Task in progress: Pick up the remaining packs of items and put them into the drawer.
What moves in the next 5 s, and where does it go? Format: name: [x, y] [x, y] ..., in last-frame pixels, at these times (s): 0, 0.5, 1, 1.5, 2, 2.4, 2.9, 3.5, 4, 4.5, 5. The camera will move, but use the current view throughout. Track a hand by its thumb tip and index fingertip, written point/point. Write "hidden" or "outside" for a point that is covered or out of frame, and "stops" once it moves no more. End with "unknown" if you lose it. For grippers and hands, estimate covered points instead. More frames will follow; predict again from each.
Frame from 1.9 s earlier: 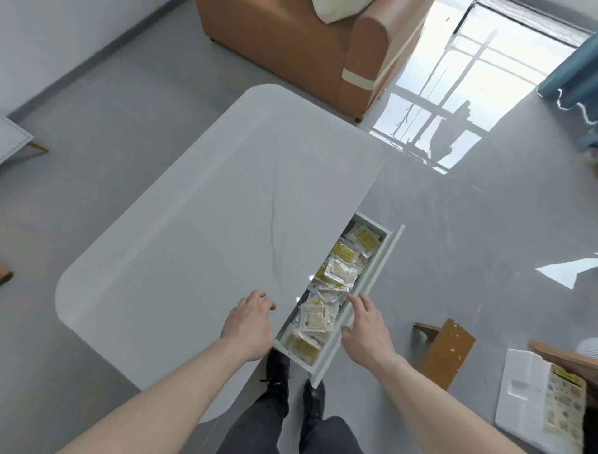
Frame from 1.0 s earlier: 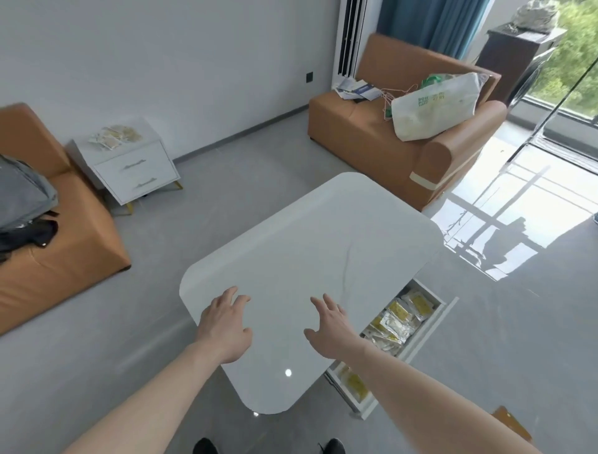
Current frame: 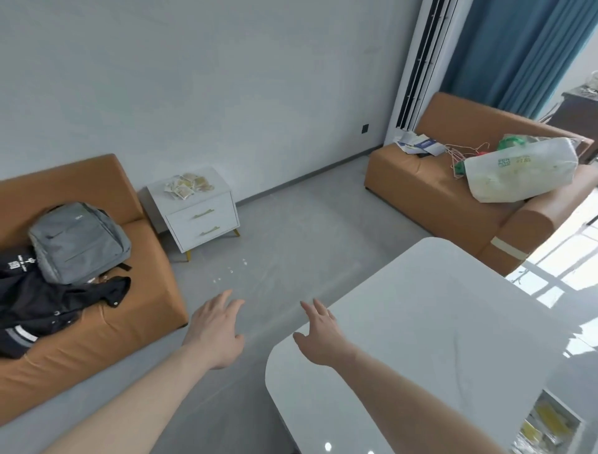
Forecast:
left hand: [242, 332]/[240, 297] [187, 250]/[187, 227] [146, 217]/[154, 200] [162, 182]/[166, 172] [157, 165]/[158, 160] [153, 161]/[152, 156] [169, 172]/[174, 167] [178, 192]/[188, 184] [177, 188]/[184, 186] [182, 178]/[183, 179] [180, 180]/[182, 181]
right hand: [296, 331]/[305, 300] [233, 250]/[244, 228] [195, 212]/[210, 196] [205, 181]/[216, 171] [203, 160]/[210, 154] [198, 154]/[206, 149] [197, 165]/[205, 162] [203, 187]/[211, 177] [206, 188]/[211, 184] [207, 187]/[209, 186] [202, 179]/[205, 179]

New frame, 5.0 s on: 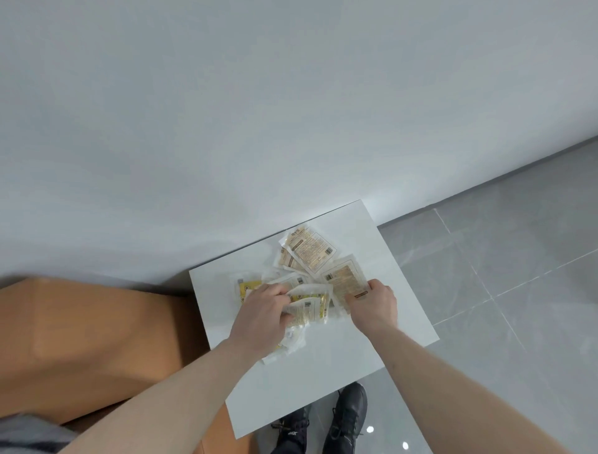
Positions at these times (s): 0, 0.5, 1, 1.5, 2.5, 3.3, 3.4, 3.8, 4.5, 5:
bunch of clear snack packs (beige, first): [305, 307] [283, 331] [287, 329] [287, 330] outside hidden hidden hidden hidden hidden
bunch of clear snack packs (beige and yellow): [345, 282] [367, 312] [364, 317] [367, 320] outside hidden hidden hidden hidden hidden
left hand: [290, 313]/[292, 309] [280, 338]/[277, 315] [284, 336]/[280, 313] [285, 333]/[279, 315] outside unknown
right hand: [351, 295]/[359, 296] [384, 325]/[392, 316] [375, 332]/[383, 323] [375, 339]/[377, 342] outside unknown

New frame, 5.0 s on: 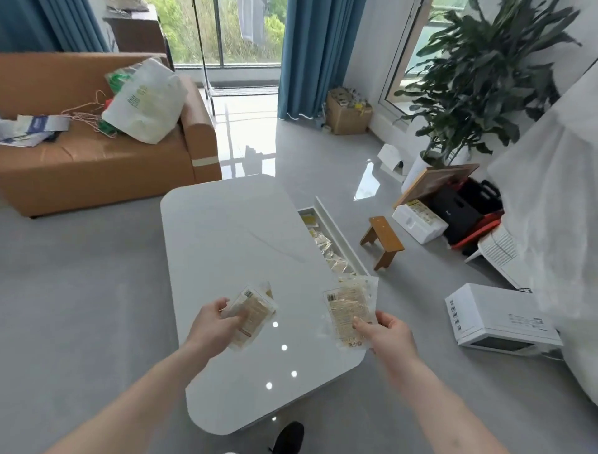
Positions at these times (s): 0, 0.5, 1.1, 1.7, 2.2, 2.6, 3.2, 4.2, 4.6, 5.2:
bunch of clear snack packs (beige, first): [249, 315] [323, 273] [365, 260] [358, 220] [349, 216] [330, 227] [307, 224] stops
bunch of clear snack packs (beige and yellow): [351, 312] [413, 261] [438, 231] [410, 190] [380, 187] [360, 197] [341, 212] [339, 219] [332, 228] [327, 228]
left hand: [246, 316]/[245, 314] [331, 267]/[331, 266] [394, 245]/[388, 251] [374, 201]/[372, 201] [359, 195]/[359, 196] [337, 210]/[333, 212] [313, 214]/[308, 210] [330, 214]/[331, 215] [325, 226]/[325, 223] [320, 235]/[317, 236]
right hand: [353, 323]/[354, 314] [421, 267]/[420, 260] [451, 231]/[447, 227] [420, 187]/[418, 186] [388, 179]/[386, 182] [365, 190]/[364, 189] [346, 208]/[344, 207] [344, 212]/[340, 213] [337, 220]/[335, 221] [331, 221]/[329, 222]

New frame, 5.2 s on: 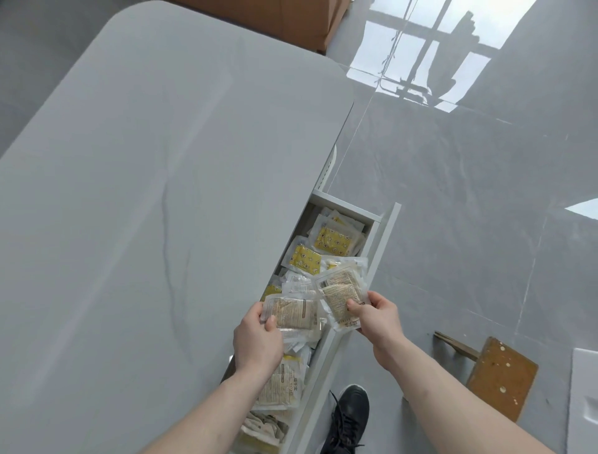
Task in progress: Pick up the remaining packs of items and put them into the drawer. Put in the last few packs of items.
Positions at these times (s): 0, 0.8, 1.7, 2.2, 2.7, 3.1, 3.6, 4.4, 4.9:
bunch of clear snack packs (beige and yellow): [342, 293] [348, 251] [317, 286] [302, 291] [302, 291] [302, 291] [302, 291] hidden hidden
left hand: [270, 316]/[271, 307] [260, 261]/[253, 219] [246, 291]/[243, 222] [201, 353]/[212, 302] unknown
right hand: [344, 300]/[350, 292] [356, 253]/[361, 243] [343, 283]/[325, 268] [323, 385]/[316, 326] outside unknown

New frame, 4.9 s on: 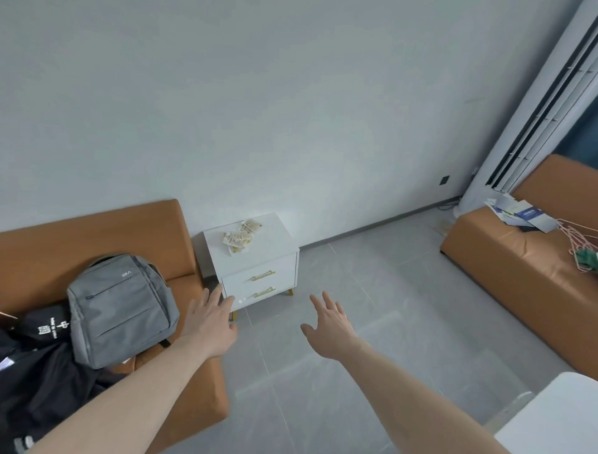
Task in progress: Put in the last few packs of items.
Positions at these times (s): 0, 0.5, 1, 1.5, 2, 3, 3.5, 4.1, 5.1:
bunch of clear snack packs (white and yellow): [236, 241] [236, 241] [236, 241] [236, 241] [243, 238] [233, 246] [241, 251] [242, 252] [294, 243]
bunch of clear snack packs (beige, brown stripe): [250, 227] [250, 227] [250, 227] [250, 227] [249, 224] [255, 232] [261, 235] [268, 236] [324, 267]
left hand: [235, 317]/[232, 291] [249, 246]/[243, 233] [225, 226]/[216, 222] [227, 218]/[220, 219] [241, 228]/[224, 232] [228, 237]/[230, 234] [236, 242]/[235, 240] [235, 243]/[234, 241] [287, 232]/[289, 231]
right hand: [303, 323]/[314, 292] [307, 249]/[317, 233] [279, 212]/[284, 203] [261, 211]/[267, 206] [246, 221]/[256, 216] [255, 226]/[261, 225] [260, 231]/[263, 232] [266, 231]/[266, 231] [323, 268]/[323, 271]

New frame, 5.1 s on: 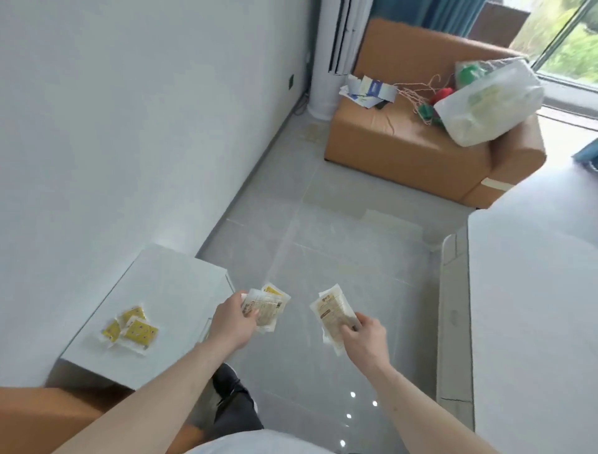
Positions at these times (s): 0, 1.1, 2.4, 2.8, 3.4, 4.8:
bunch of clear snack packs (white and yellow): [265, 307] outside outside outside outside outside
bunch of clear snack packs (beige, brown stripe): [335, 316] outside outside outside outside outside
left hand: [254, 311]/[254, 304] outside outside outside outside outside
right hand: [350, 330]/[356, 338] outside outside outside outside outside

